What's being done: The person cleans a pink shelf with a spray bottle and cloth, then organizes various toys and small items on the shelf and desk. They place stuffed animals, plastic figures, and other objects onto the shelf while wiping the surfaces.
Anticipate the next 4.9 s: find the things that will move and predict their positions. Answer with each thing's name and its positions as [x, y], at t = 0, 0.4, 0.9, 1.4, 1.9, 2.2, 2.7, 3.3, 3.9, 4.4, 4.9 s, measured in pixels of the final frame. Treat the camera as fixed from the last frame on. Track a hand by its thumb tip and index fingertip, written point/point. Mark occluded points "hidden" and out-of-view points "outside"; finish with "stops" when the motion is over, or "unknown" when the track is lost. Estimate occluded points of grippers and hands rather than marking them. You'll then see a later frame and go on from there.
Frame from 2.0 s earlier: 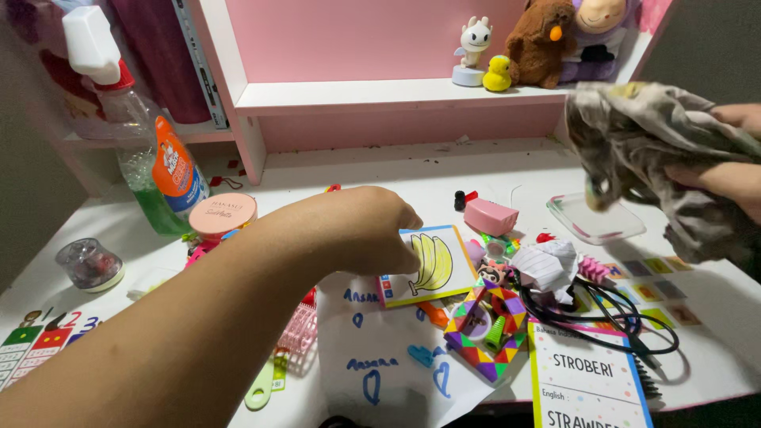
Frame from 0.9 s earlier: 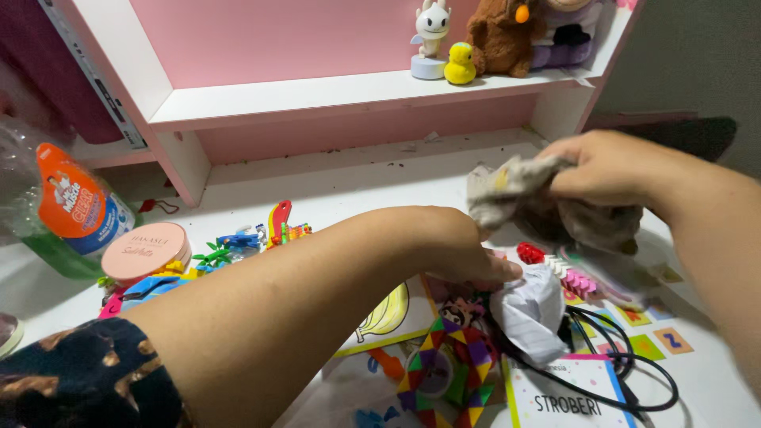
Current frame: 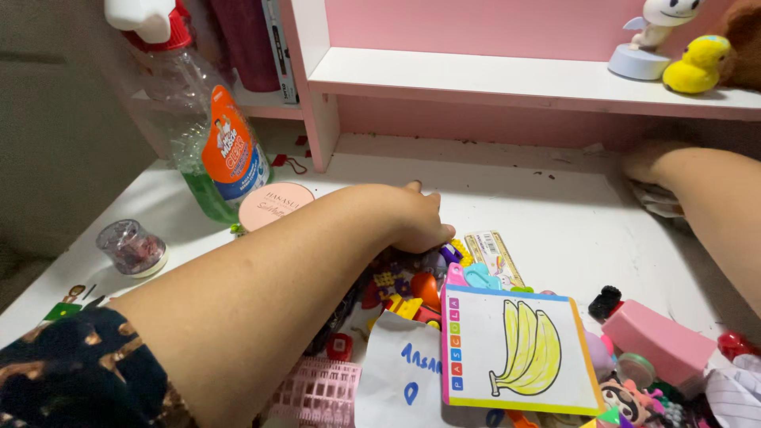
stained grey cloth: [652, 184] [493, 167] [423, 167] [608, 239] [629, 318] stops
banana flashcard: [518, 350] [518, 350] [518, 350] [518, 350] [515, 355] [551, 263] [732, 256] [755, 330] stops
white paper with blue writing: [410, 380] [410, 380] [410, 380] [410, 380] [410, 380] [425, 380] [385, 343] [276, 251] [277, 209] [194, 277] [194, 277]
orange plastic spoon: [426, 289] [426, 289] [426, 289] [426, 289] [426, 289] [426, 289] [426, 289] [480, 331] [678, 302] outside outside
left hand: [450, 233]/[430, 202] [456, 231]/[426, 225] [364, 205]/[333, 201] [310, 198]/[295, 191] [464, 394]/[427, 291] [411, 378]/[408, 302] [373, 269]/[365, 253] [163, 170]/[141, 164] [291, 244]/[285, 204] [435, 370]/[443, 342] outside/[488, 372]
right hand: [628, 163]/[632, 154] [478, 174]/[486, 169] [411, 171]/[410, 161] [584, 221]/[555, 192] [538, 427]/[513, 265] [598, 274]/[580, 246] outside [543, 379]/[535, 344] outside [508, 401]/[507, 351] [552, 380]/[554, 345]

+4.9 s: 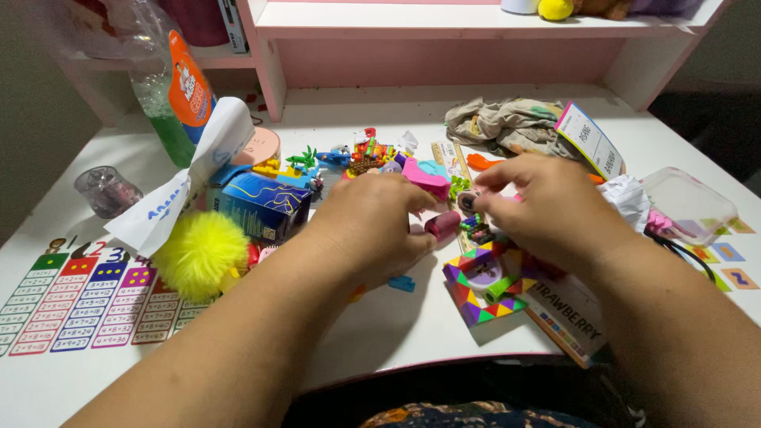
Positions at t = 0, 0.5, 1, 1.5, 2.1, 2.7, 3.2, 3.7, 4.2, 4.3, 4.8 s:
light pink plastic box: [555, 172] [560, 161] [491, 153] [378, 241] [333, 271] [119, 295] [114, 302] stops
small dark pink tube: [442, 225] [449, 212] [322, 190] [172, 297] [170, 311] [168, 326] stops
multicolored snake puzzle: [489, 283] [489, 283] [489, 283] hidden hidden [486, 288] [470, 191] [428, 170] [442, 168] [443, 169] [445, 200]
left hand: [430, 240]/[439, 208] [460, 214]/[442, 221] [302, 176]/[311, 211] [188, 303]/[168, 290] [327, 290]/[318, 250] [89, 294]/[66, 286] [288, 229]/[294, 216] [388, 158]/[417, 166] [402, 154]/[413, 156] [406, 153]/[420, 153] [400, 183]/[411, 154]
right hand: [483, 208]/[483, 192] [554, 178]/[568, 151] [525, 136]/[492, 158] [366, 291]/[395, 245] [368, 332]/[380, 290] [483, 262]/[487, 235] [504, 167]/[500, 156] [488, 205]/[484, 154] [503, 151]/[472, 140] [502, 154]/[472, 139] [502, 185]/[467, 163]

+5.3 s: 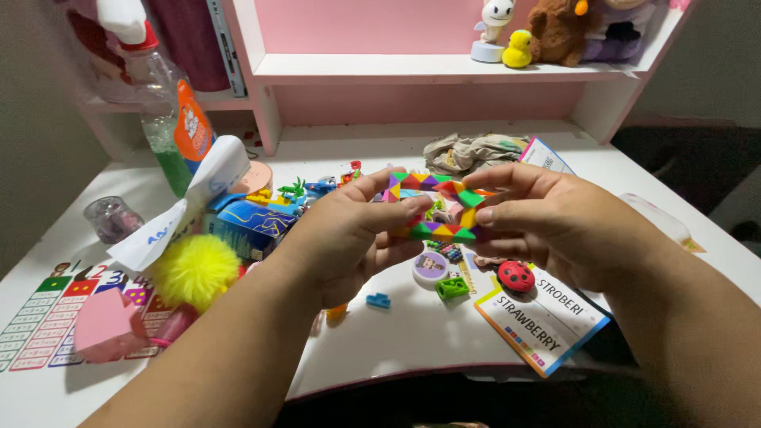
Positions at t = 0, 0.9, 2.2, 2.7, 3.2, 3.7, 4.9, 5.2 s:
stained grey cloth: [473, 152] [496, 161] [354, 119] [329, 120] [327, 125] [342, 134] [466, 144] [450, 137]
multicolored snake puzzle: [434, 207] [393, 173] [368, 167] [366, 165] [354, 166] [371, 166] [367, 171] [389, 168]
left hand: [415, 200]/[419, 177] [380, 163]/[382, 154] [353, 160]/[358, 152] [352, 160]/[353, 152] [340, 161]/[341, 156] [359, 164]/[357, 157] [355, 160]/[354, 154] [376, 160]/[361, 145]
right hand: [483, 206]/[464, 190] [497, 171]/[472, 152] [354, 126]/[347, 103] [314, 124]/[302, 111] [322, 117]/[305, 111] [324, 136]/[314, 124] [439, 111]/[439, 100] [423, 115]/[429, 110]

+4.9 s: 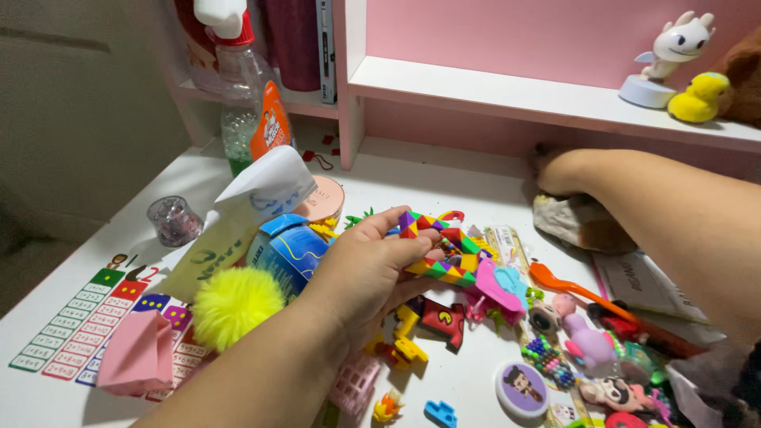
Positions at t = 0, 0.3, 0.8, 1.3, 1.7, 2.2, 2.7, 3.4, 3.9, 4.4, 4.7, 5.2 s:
stained grey cloth: [577, 214] [554, 204] [589, 209] [736, 253] [742, 257] outside [681, 236] [730, 254] [701, 249] [739, 258] outside [680, 233]
multicolored snake puzzle: [442, 247] [474, 253] [588, 293] [642, 307] [625, 310] [630, 317] [626, 326] [612, 324] [611, 320] [615, 320] [620, 307] [632, 293]
left hand: [430, 234]/[430, 217] [460, 247]/[441, 209] [573, 272]/[563, 250] [633, 286]/[602, 256] [621, 285]/[578, 253] [628, 294]/[607, 272] [616, 305]/[608, 291] [597, 310]/[571, 275] [601, 307]/[570, 270] [600, 303]/[569, 269] [620, 285]/[607, 271] [616, 267]/[610, 260]
right hand: [543, 157]/[545, 141] [523, 162]/[530, 155] [570, 176]/[557, 151] [694, 195]/[691, 177] [708, 209]/[712, 197] outside [664, 220]/[681, 221] [700, 209]/[709, 205] [661, 214]/[677, 207] [698, 212]/[707, 202] [735, 219]/[747, 208] [672, 203]/[678, 194]

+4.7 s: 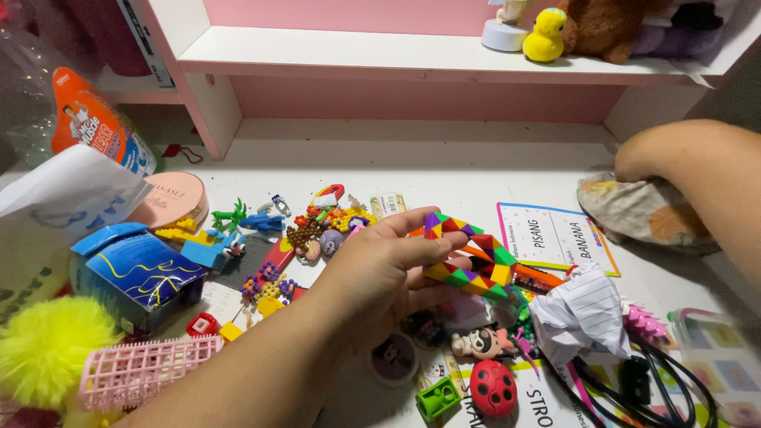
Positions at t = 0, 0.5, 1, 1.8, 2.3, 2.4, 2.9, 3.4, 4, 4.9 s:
stained grey cloth: [642, 208] [575, 171] [395, 169] [314, 163] [530, 184] [557, 191] [642, 218] stops
multicolored snake puzzle: [468, 254] [466, 239] [350, 203] [306, 214] [319, 217] [327, 214] [403, 291] [531, 239] stops
pink and blue plastic toy: hidden hidden [370, 262] [370, 262] [370, 262] [370, 262] [370, 262] [370, 262] [367, 262] [281, 193]
left hand: [460, 233]/[465, 221] [446, 217]/[448, 210] [315, 187]/[326, 175] [252, 218]/[261, 191] [271, 222]/[270, 182] [285, 234]/[281, 177] [357, 303]/[373, 234] [275, 294]/[247, 328] [284, 304]/[296, 284] [224, 176]/[277, 190]
right hand: [608, 151]/[619, 140] [564, 144]/[570, 135] [373, 158]/[372, 158] [321, 156]/[305, 139] [541, 172]/[527, 164] [569, 177]/[553, 175] [449, 327]/[426, 233] [561, 247]/[571, 222] [360, 294]/[407, 274] [378, 251]/[376, 251]

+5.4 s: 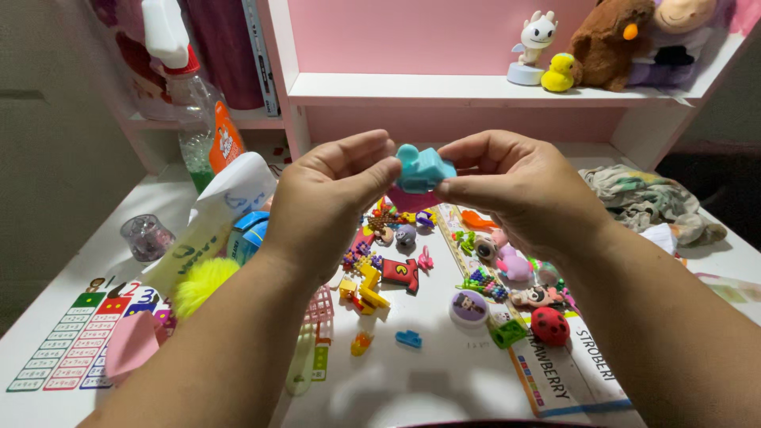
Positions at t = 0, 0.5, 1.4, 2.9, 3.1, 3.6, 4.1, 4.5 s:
pink and blue plastic toy: [420, 178] [522, 68] [508, 66] stops
yellow beaded trinket: [421, 219] [421, 219] [421, 219] [416, 213] [436, 203] [442, 184] hidden hidden
brown beaded trinket: [380, 222] [380, 222] [380, 222] [380, 222] [380, 222] [380, 222] [407, 229] [464, 171]
pink hair roller: [319, 309] [319, 309] [319, 309] [319, 309] [319, 309] [302, 308] [299, 318] [309, 327]
left hand: [390, 164]/[386, 137] [463, 187]/[454, 167] [405, 176]/[399, 173] [375, 235]/[379, 207] [389, 247]/[370, 220] [344, 208]/[342, 182] [333, 216]/[329, 190] [375, 235]/[358, 221]
right hand: [448, 184]/[439, 160] [523, 76]/[542, 80] [497, 94]/[505, 101] [418, 232]/[425, 206] [435, 216]/[443, 203] [434, 204]/[421, 188] [403, 245]/[418, 228] [459, 159]/[469, 160]

